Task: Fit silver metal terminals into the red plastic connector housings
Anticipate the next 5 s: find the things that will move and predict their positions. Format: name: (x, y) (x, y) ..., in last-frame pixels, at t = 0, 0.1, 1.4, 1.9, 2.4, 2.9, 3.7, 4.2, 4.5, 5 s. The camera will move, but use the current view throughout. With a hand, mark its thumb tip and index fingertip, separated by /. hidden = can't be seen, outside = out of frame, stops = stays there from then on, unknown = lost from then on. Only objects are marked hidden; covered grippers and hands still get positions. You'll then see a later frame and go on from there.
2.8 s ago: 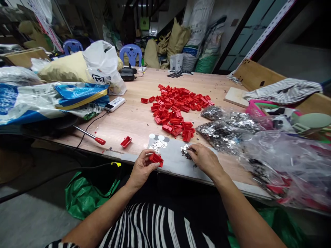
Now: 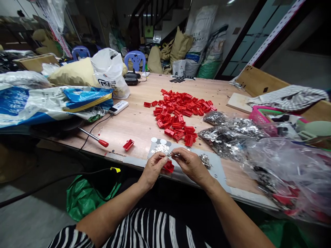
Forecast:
small yellow-handled screwdriver: (175, 155) (174, 156) (178, 160) (183, 155) (176, 158) (178, 165) (175, 168) (173, 170) stops
left hand: (168, 157)/(167, 158) (168, 157)/(168, 159) (166, 161)/(168, 164) (167, 159)/(167, 163) (170, 160)/(170, 161) (169, 169)/(168, 158) (168, 169)/(167, 160) stops
right hand: (175, 156)/(171, 156) (174, 157)/(170, 156) (175, 162)/(174, 162) (181, 156)/(177, 153) (173, 158)/(171, 158) (176, 165)/(175, 167) (178, 165)/(170, 162) (174, 171)/(170, 170) stops

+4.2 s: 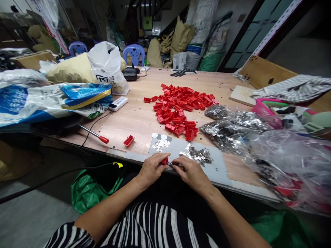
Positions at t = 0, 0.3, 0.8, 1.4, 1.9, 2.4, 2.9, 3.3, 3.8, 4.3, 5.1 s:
red plastic connector housing: (164, 161) (164, 161) (164, 161) (164, 161) (165, 161) (165, 161) (161, 160) (162, 160) (165, 162) (164, 163) (140, 149)
left hand: (167, 165)/(172, 154) (167, 165)/(172, 153) (167, 166)/(171, 156) (167, 166)/(170, 157) (167, 166)/(170, 157) (166, 166)/(172, 157) (166, 165)/(165, 156) (159, 154)/(161, 156) (162, 155)/(164, 158) (160, 156)/(164, 157) (145, 147)/(142, 145)
right hand: (175, 165)/(171, 164) (175, 166)/(171, 165) (174, 166)/(171, 166) (174, 166)/(172, 167) (174, 167)/(171, 168) (172, 166)/(168, 166) (178, 163)/(173, 160) (172, 164)/(165, 152) (174, 159)/(167, 158) (169, 162)/(166, 160) (190, 145)/(189, 137)

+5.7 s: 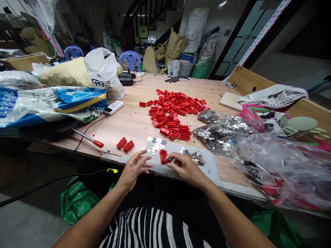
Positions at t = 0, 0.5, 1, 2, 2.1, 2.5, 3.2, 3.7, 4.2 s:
red plastic connector housing: (163, 157) (157, 165) (156, 165) (161, 173) (161, 173) (162, 175) (161, 176) stops
small yellow-handled screwdriver: hidden (177, 158) (175, 155) (171, 165) (171, 166) (171, 169) (172, 172) stops
left hand: (147, 157)/(147, 151) (157, 165)/(156, 156) (154, 163)/(158, 158) (159, 167)/(163, 169) (159, 166)/(163, 169) (161, 169)/(164, 171) (161, 168)/(161, 169) (161, 168)/(160, 170) (162, 170)/(162, 172)
right hand: (169, 163)/(166, 162) (178, 157)/(176, 155) (172, 156)/(170, 153) (167, 166)/(166, 166) (168, 167)/(167, 168) (168, 168)/(167, 169) (169, 170)/(168, 172) (170, 171)/(168, 174) (168, 172)/(167, 175)

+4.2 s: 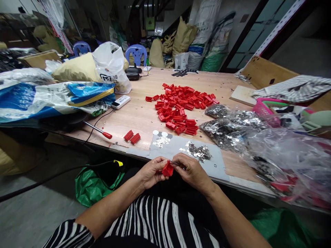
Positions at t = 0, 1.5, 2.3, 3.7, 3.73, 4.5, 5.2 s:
red plastic connector housing: (168, 169) (166, 164) (168, 171) (155, 155) (154, 155) (155, 152) (159, 153)
small yellow-handled screwdriver: (177, 164) (181, 160) (182, 166) (170, 141) (170, 141) (173, 144) (172, 151)
left hand: (168, 161)/(168, 163) (170, 169)/(172, 160) (168, 175)/(169, 166) (157, 157)/(157, 148) (157, 157)/(157, 148) (158, 155)/(157, 146) (163, 157)/(162, 148)
right hand: (174, 164)/(173, 166) (171, 162)/(174, 159) (174, 171)/(173, 166) (169, 143)/(170, 143) (169, 143)/(170, 143) (168, 146)/(170, 143) (164, 152)/(166, 151)

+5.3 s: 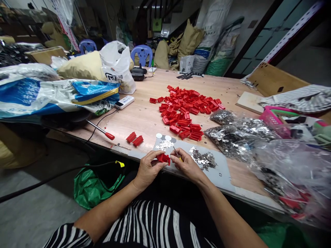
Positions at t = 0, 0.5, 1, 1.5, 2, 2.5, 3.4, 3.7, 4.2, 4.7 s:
red plastic connector housing: (163, 158) (163, 159) (163, 157) (165, 152) (154, 149) (157, 153) (164, 158) stops
small yellow-handled screwdriver: (178, 156) (172, 165) (174, 166) (184, 160) (167, 158) (172, 154) (176, 160) (175, 160) (172, 163) (170, 163)
left hand: (167, 162)/(166, 152) (165, 160)/(166, 150) (167, 159)/(167, 148) (169, 157)/(171, 147) (156, 149)/(154, 141) (158, 152)/(157, 145) (166, 157)/(164, 149) (166, 162)/(166, 151) (166, 164)/(169, 153) (167, 164)/(169, 153)
right hand: (170, 156)/(172, 156) (171, 167)/(164, 163) (171, 167)/(166, 163) (180, 160)/(178, 160) (167, 160)/(165, 158) (169, 156)/(168, 157) (172, 161)/(170, 158) (175, 162)/(169, 156) (174, 164)/(168, 163) (172, 165)/(167, 165)

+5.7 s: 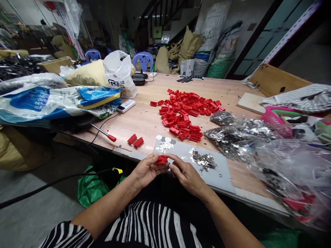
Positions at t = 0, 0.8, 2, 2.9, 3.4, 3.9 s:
red plastic connector housing: (161, 161) (147, 148) (142, 146) stops
red plastic connector housing: (184, 136) (184, 136) (165, 163) (164, 161) (166, 164) (167, 169)
small yellow-handled screwdriver: hidden hidden (188, 156) (177, 162) (177, 161) (176, 164)
left hand: (159, 155)/(161, 156) (150, 147)/(148, 146) (165, 165)/(163, 158) (164, 168)/(164, 156) (165, 163)/(166, 155) (166, 165)/(170, 165)
right hand: (170, 164)/(164, 154) (182, 144)/(181, 138) (189, 158)/(188, 156) (174, 162)/(172, 163) (174, 162)/(172, 162) (175, 164)/(172, 165)

